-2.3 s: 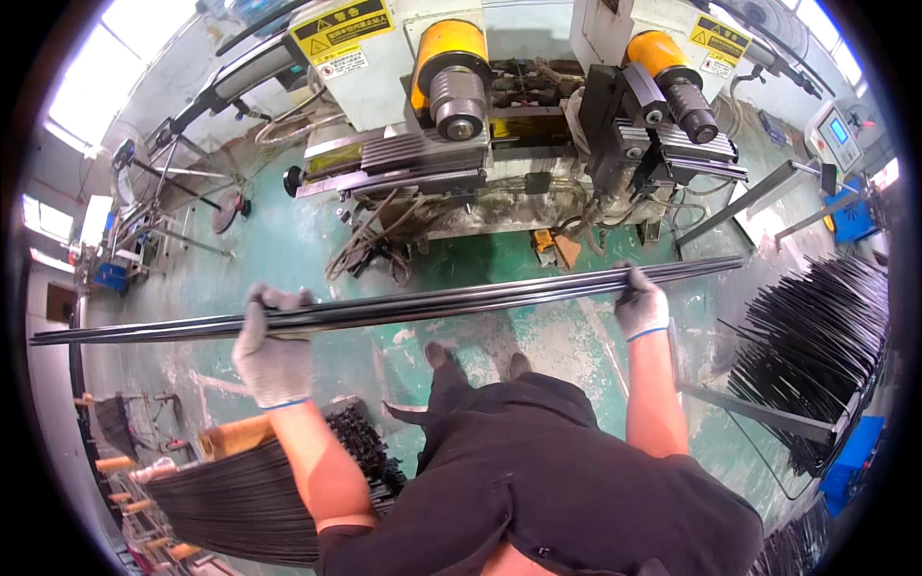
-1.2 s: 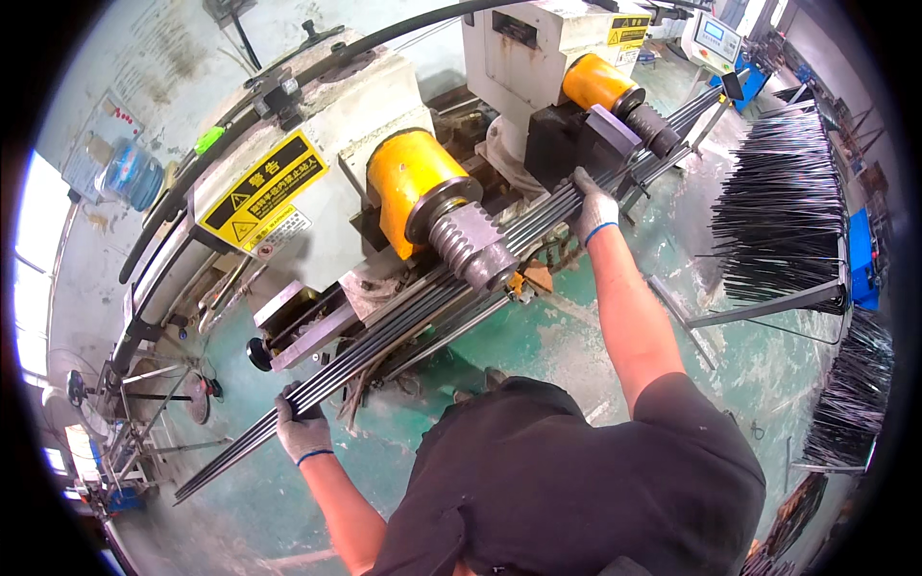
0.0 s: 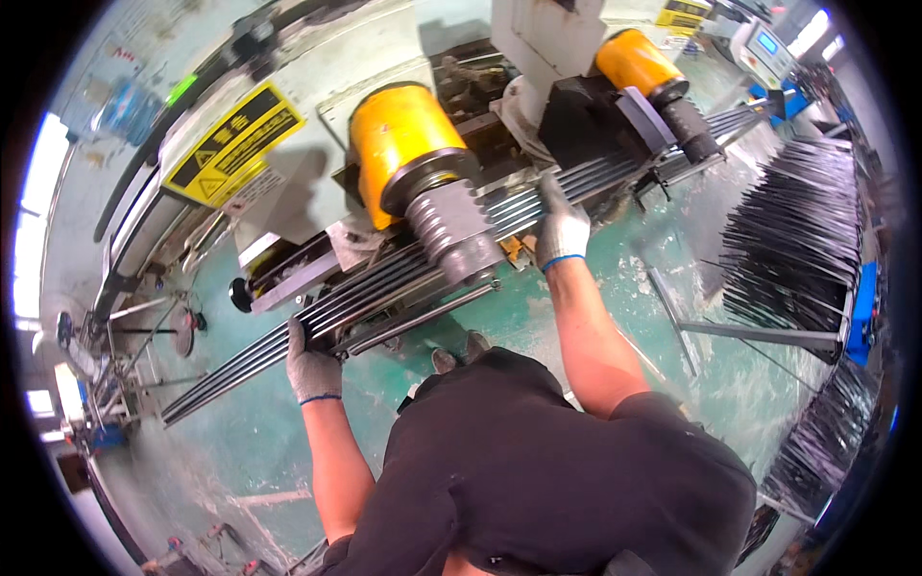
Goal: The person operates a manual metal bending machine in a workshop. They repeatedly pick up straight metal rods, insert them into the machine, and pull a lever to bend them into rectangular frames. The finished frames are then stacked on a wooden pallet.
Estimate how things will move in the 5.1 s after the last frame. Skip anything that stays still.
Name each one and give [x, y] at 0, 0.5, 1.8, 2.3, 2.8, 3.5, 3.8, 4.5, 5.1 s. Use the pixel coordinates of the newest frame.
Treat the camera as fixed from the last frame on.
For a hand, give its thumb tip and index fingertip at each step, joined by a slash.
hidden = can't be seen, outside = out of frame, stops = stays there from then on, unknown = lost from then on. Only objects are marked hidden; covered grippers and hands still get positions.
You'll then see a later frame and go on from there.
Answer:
bundle of dark metal tubes: [468, 239] [443, 251] [422, 264] [536, 183] stops
left hand: [294, 320]/[313, 308] [236, 386]/[242, 368] [169, 411]/[172, 399] [188, 427]/[200, 417] [384, 353]/[395, 351] [379, 350]/[386, 345] [339, 372]/[350, 363] [228, 371]/[238, 354] unknown
right hand: [552, 177]/[547, 184] [638, 171]/[614, 168] [512, 363]/[511, 371] [500, 339]/[504, 344] [568, 278]/[572, 289] [588, 376]/[588, 385] [597, 333]/[598, 341] [688, 249]/[683, 256] [817, 65]/[811, 71]

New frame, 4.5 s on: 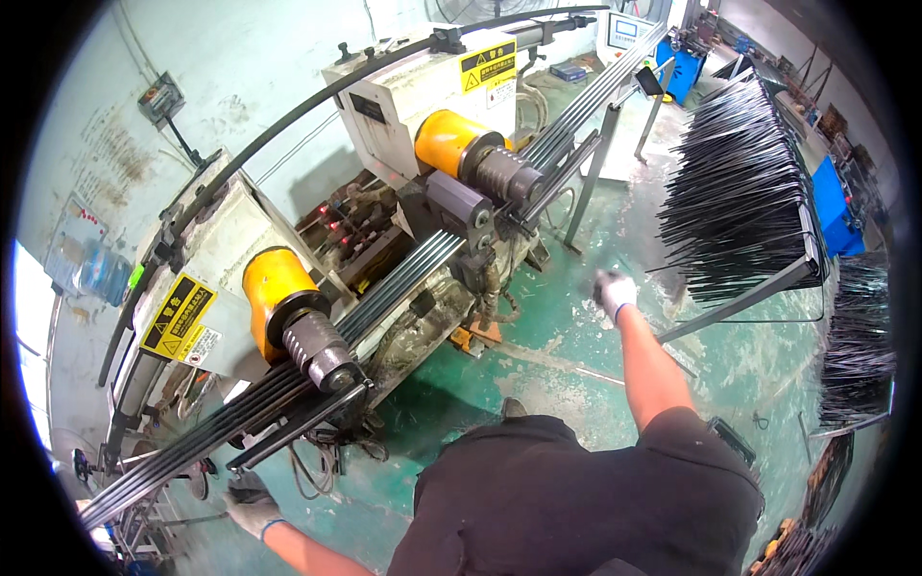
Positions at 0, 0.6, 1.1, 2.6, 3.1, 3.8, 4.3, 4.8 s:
bundle of dark metal tubes: [403, 279] [403, 279] [399, 287] [401, 283] [403, 291] [403, 295] [409, 288] [534, 384]
right hand: [597, 273]/[596, 281] [614, 14]/[617, 24] outside [489, 37]/[502, 36] [479, 42]/[492, 41] [462, 47]/[474, 46] [481, 33]/[494, 34] [772, 158]/[783, 164]

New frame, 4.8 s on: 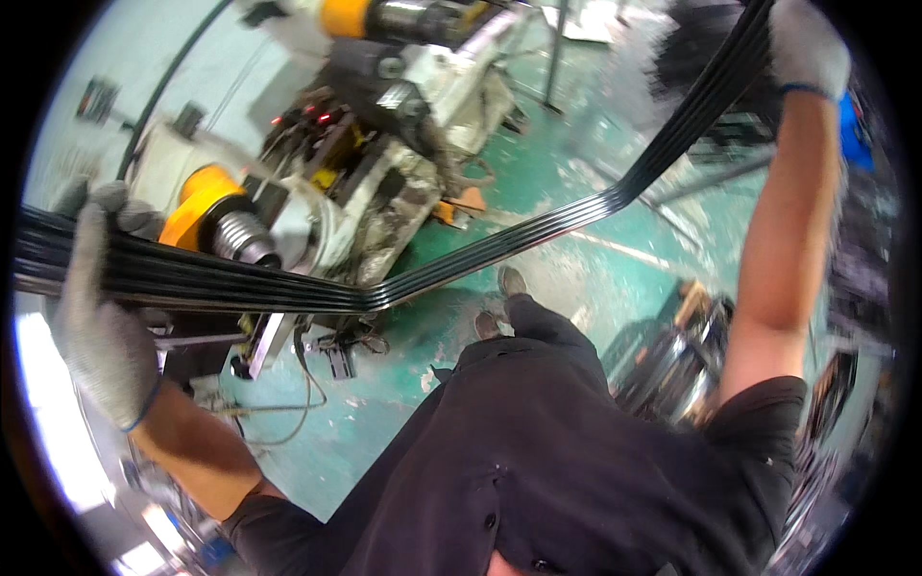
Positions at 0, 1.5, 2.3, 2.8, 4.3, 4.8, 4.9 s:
bundle of dark metal tubes: [497, 248] [633, 283] [622, 278] [640, 290] [636, 282] [630, 277] [630, 276]
left hand: [99, 211]/[98, 183] [543, 221]/[544, 214] [562, 215]/[562, 206] [549, 211]/[550, 204] [547, 218]/[546, 207] [555, 229]/[549, 207] [555, 228]/[546, 206]
right hand: outside/[775, 0] [677, 339]/[680, 338] [712, 343]/[710, 339] [706, 343]/[709, 341] [735, 341]/[735, 342] [726, 343]/[726, 343] [725, 344]/[725, 344]

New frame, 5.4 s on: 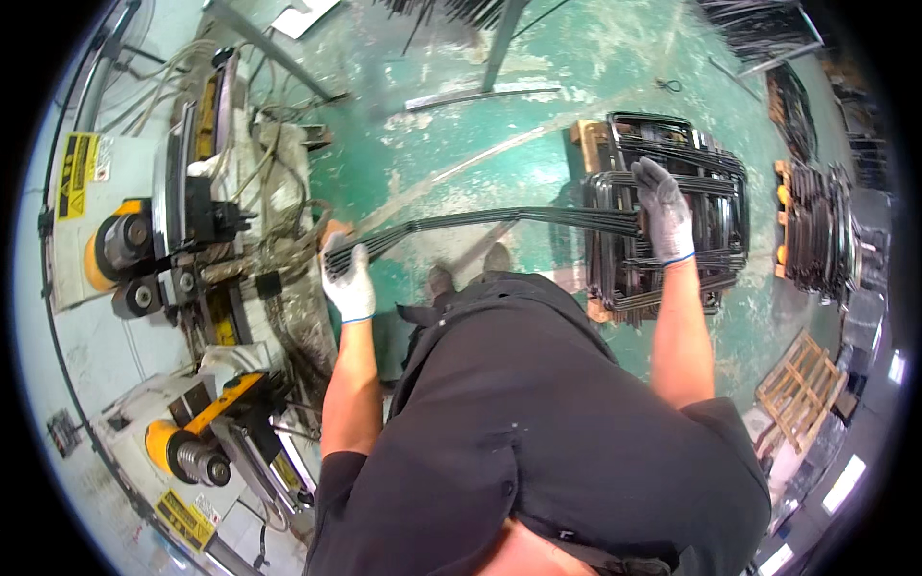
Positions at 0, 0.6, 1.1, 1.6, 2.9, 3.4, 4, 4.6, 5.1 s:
bundle of dark metal tubes: [467, 217] [479, 215] [476, 219] [470, 217] [457, 222] [450, 227] [458, 228] [444, 227] [450, 225]
left hand: [361, 249]/[339, 235] [359, 247]/[338, 231] [356, 245]/[337, 230] [350, 242]/[342, 233] [354, 252]/[350, 243] [358, 255]/[354, 246] [344, 258]/[348, 246] [358, 251]/[355, 243] [356, 246]/[351, 237]
right hand: [671, 181]/[646, 162] [599, 228]/[631, 191] [613, 217]/[638, 191] [633, 185]/[631, 188] [677, 138]/[677, 148] [542, 124]/[551, 125] [352, 262]/[366, 256] [452, 202]/[452, 186] [618, 197]/[621, 198]

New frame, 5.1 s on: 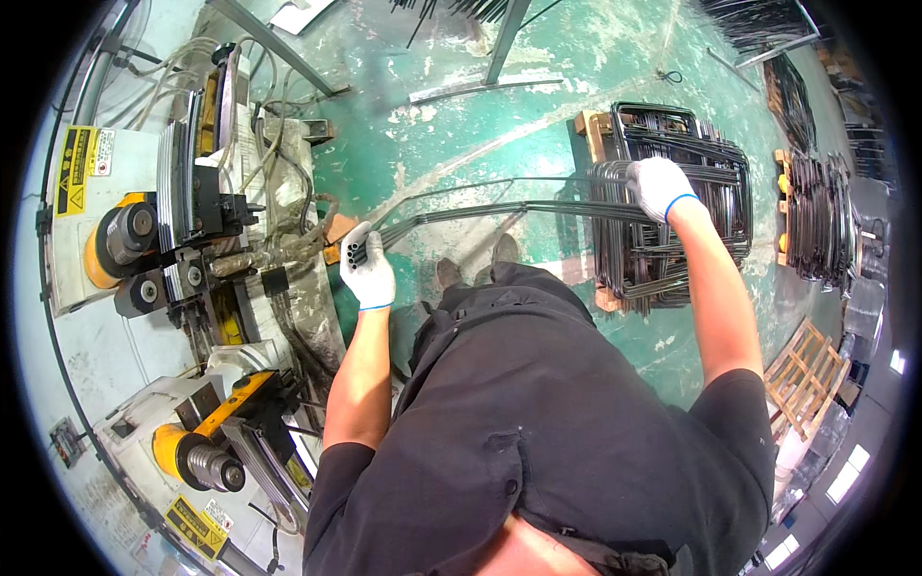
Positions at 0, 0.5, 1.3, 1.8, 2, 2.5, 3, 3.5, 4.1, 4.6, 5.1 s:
bundle of dark metal tubes: [471, 210] [480, 210] [492, 210] [489, 210] [485, 210] [476, 211] [499, 208] [509, 206] [530, 210] [576, 206] [816, 278]
left hand: [373, 234]/[367, 226] [370, 227]/[367, 220] [363, 230]/[360, 222] [363, 225]/[359, 219] [364, 223]/[359, 216] [374, 228]/[358, 217] [372, 232]/[352, 217] [371, 228]/[361, 216] [360, 230]/[361, 231] [383, 170]/[379, 176] unknown
right hand: [634, 181]/[637, 182] [639, 193]/[643, 187] [628, 198]/[633, 192] [628, 194]/[629, 189] [628, 193]/[629, 188] [624, 194]/[637, 177] [613, 203]/[640, 175] [611, 199]/[620, 184] [616, 233]/[616, 229] [614, 182]/[616, 189] [756, 206]/[741, 213]

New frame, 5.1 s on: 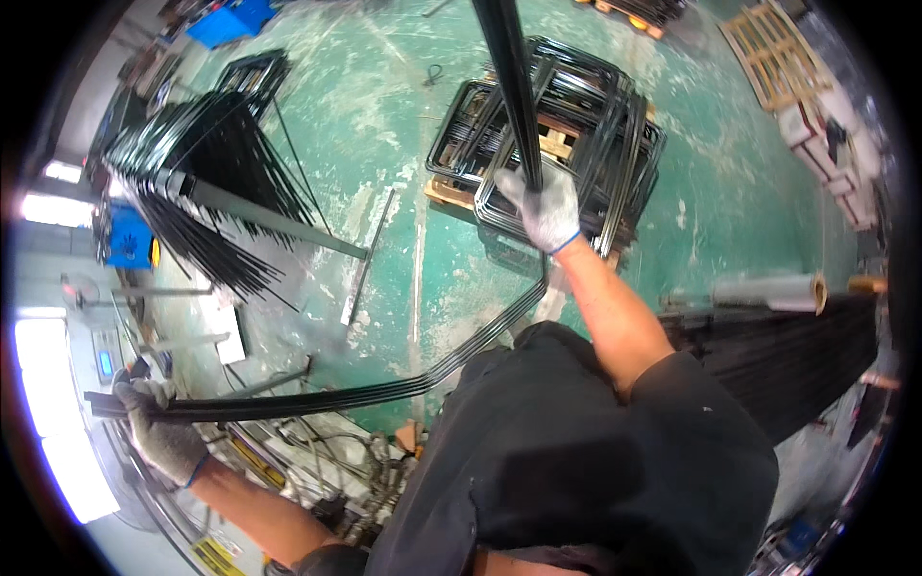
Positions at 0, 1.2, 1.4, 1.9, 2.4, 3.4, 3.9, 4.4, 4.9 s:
bundle of dark metal tubes: [487, 334] [732, 160] [708, 174] [667, 157] [651, 158] [659, 169] stops
left hand: [127, 386]/[139, 375] [463, 61]/[468, 73] [486, 121]/[489, 124] [516, 150]/[516, 149] [518, 157]/[522, 157] [589, 188]/[587, 185] [663, 255]/[661, 254] [704, 270]/[702, 268] [713, 274]/[712, 274]
right hand: [502, 173]/[516, 179] [704, 185]/[702, 193] [689, 187]/[689, 197] [661, 164]/[666, 176] [649, 160]/[658, 167] [734, 381]/[738, 409] [724, 402]/[726, 435] [713, 406]/[706, 422] [734, 408]/[719, 408]

